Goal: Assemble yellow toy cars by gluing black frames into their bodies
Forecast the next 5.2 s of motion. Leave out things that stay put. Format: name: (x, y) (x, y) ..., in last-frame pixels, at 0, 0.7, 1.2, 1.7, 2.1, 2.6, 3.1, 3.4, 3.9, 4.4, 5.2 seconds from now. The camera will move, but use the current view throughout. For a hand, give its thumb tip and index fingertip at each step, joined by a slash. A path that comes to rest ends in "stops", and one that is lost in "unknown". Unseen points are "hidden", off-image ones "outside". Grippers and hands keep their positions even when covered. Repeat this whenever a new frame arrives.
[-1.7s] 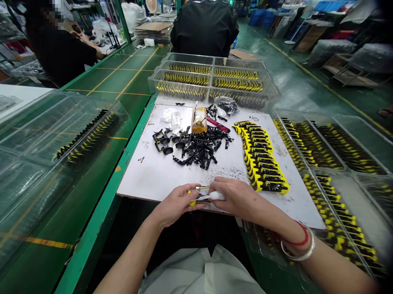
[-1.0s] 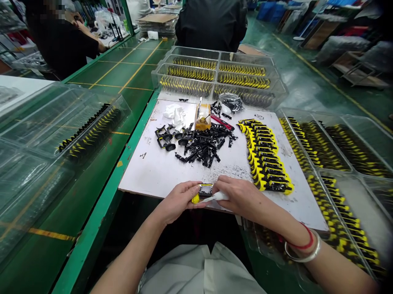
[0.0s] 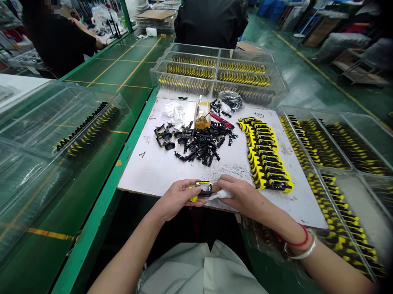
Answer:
white glue bottle: (222, 194) (224, 196) (223, 200) (230, 191) (230, 193) (230, 191) (230, 189) (231, 189) (228, 190) (228, 188) (221, 174)
left hand: (204, 188)/(206, 182) (207, 191)/(212, 186) (209, 196)/(210, 187) (208, 195)/(205, 184) (209, 199)/(207, 185) (207, 196)/(204, 182) (207, 194)/(201, 178) (205, 192)/(198, 177) (203, 195)/(208, 185) (203, 198)/(213, 189) (205, 191)/(203, 181)
right hand: (220, 195)/(214, 193) (220, 197)/(218, 197) (218, 201)/(217, 200) (217, 193)/(214, 188) (215, 197)/(214, 195) (214, 196)/(214, 192) (215, 194)/(215, 190) (215, 195)/(215, 190) (216, 187)/(214, 190) (217, 182)/(215, 195) (210, 175)/(213, 181)

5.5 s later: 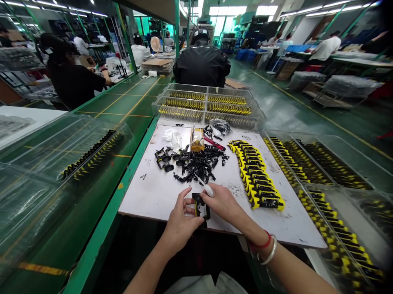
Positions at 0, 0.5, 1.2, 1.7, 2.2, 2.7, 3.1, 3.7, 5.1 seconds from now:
yellow toy car body with black frame: (200, 207) (198, 206) (196, 199) stops
white glue bottle: (209, 190) (207, 183) (213, 195) (224, 197) (215, 198) (214, 198) (216, 197) (222, 202) (225, 203)
left hand: (201, 219)/(192, 190) (196, 218)/(192, 194) (196, 211)/(191, 192) stops
right hand: (204, 193)/(206, 198) (198, 186)/(202, 183) (215, 194)/(208, 188) (213, 193)/(217, 191) (206, 193)/(207, 192) (204, 194)/(205, 192) (206, 194)/(208, 192) (213, 198)/(214, 196) (215, 198)/(216, 196)

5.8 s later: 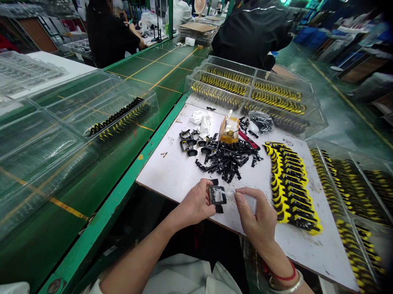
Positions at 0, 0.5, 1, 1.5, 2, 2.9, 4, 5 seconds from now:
white glue bottle: (248, 202) (278, 176) (250, 130) (277, 174) (260, 195) (254, 180) (275, 128) (235, 183)
thin metal pick tool: (228, 122) (228, 122) (228, 122) (250, 170) (234, 194) (232, 177) (252, 128) (228, 123)
left hand: (219, 209)/(215, 187) (214, 208)/(215, 187) (215, 206)/(213, 186) (215, 205)/(211, 185) (215, 206)/(211, 185) (214, 206)/(212, 185) (212, 206)/(211, 185) (211, 206)/(216, 176)
right hand: (238, 194)/(239, 192) (279, 171)/(273, 171) (240, 129)/(240, 129) (259, 165)/(257, 164) (243, 189)/(242, 188) (238, 175)/(238, 174) (265, 123)/(264, 122) (225, 185)/(218, 176)

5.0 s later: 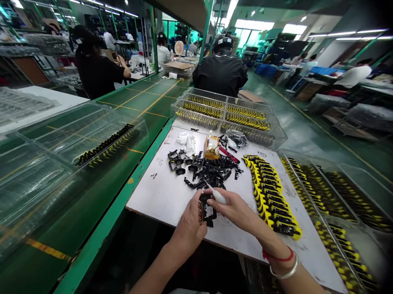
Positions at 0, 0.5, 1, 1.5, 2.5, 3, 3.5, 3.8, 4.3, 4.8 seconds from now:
yellow toy car body with black frame: (207, 209) (218, 206) (222, 218) (271, 242) (287, 242) (288, 241) (290, 243) (288, 247) (288, 247) (300, 286)
white glue bottle: (219, 197) (234, 203) (250, 229) (302, 263) (320, 259) (321, 261) (326, 268) (330, 272) (327, 275) outside
left hand: (201, 223)/(202, 192) (204, 213)/(216, 197) (214, 222)/(211, 212) (257, 241)/(257, 230) (276, 243)/(275, 228) (276, 241)/(274, 225) (277, 242)/(275, 225) (275, 245)/(273, 228) (273, 249)/(283, 237) (280, 282)/outside
right hand: (209, 200)/(204, 192) (221, 204)/(220, 203) (237, 224)/(234, 213) (284, 251)/(281, 240) (301, 251)/(302, 244) (302, 252)/(302, 243) (306, 256)/(305, 244) (305, 259)/(307, 250) (301, 256)/(301, 240) (319, 291)/(323, 283)

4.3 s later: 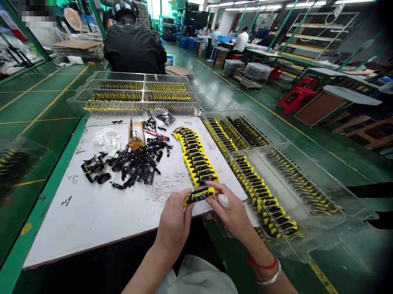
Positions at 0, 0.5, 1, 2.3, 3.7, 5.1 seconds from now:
yellow toy car body with black frame: (200, 196) (201, 226) (199, 227) (192, 205) (188, 214) (184, 210)
white glue bottle: (223, 200) (230, 233) (227, 238) (213, 195) (217, 216) (209, 203)
left hand: (189, 205)/(192, 192) (188, 234)/(198, 241) (183, 234)/(194, 240) (188, 208)/(182, 197) (192, 220)/(181, 204) (184, 216)/(181, 203)
right hand: (209, 197)/(209, 184) (217, 217)/(212, 213) (215, 220)/(210, 216) (199, 197)/(197, 193) (198, 218)/(195, 198) (194, 212)/(194, 200)

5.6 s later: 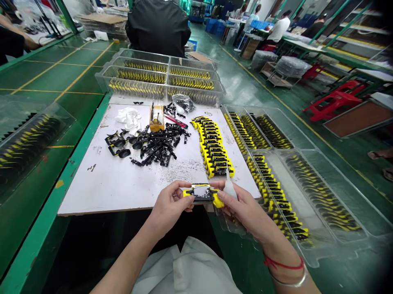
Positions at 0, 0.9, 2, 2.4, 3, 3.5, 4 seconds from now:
yellow toy car body with black frame: (203, 194) (205, 190) (219, 185) (225, 177) (226, 174) (228, 175) (221, 177)
white glue bottle: (230, 189) (228, 188) (241, 185) (244, 180) (247, 180) (262, 186) hidden
left hand: (196, 195)/(192, 187) (199, 191)/(193, 182) (209, 187)/(206, 179) (214, 182)/(213, 171) (214, 181)/(214, 170) (215, 185)/(212, 169) (108, 149)/(108, 140)
right hand: (217, 190)/(210, 186) (215, 192)/(214, 186) (227, 188)/(226, 182) (233, 179)/(233, 171) (235, 179)/(236, 168) (251, 181)/(255, 175) unknown

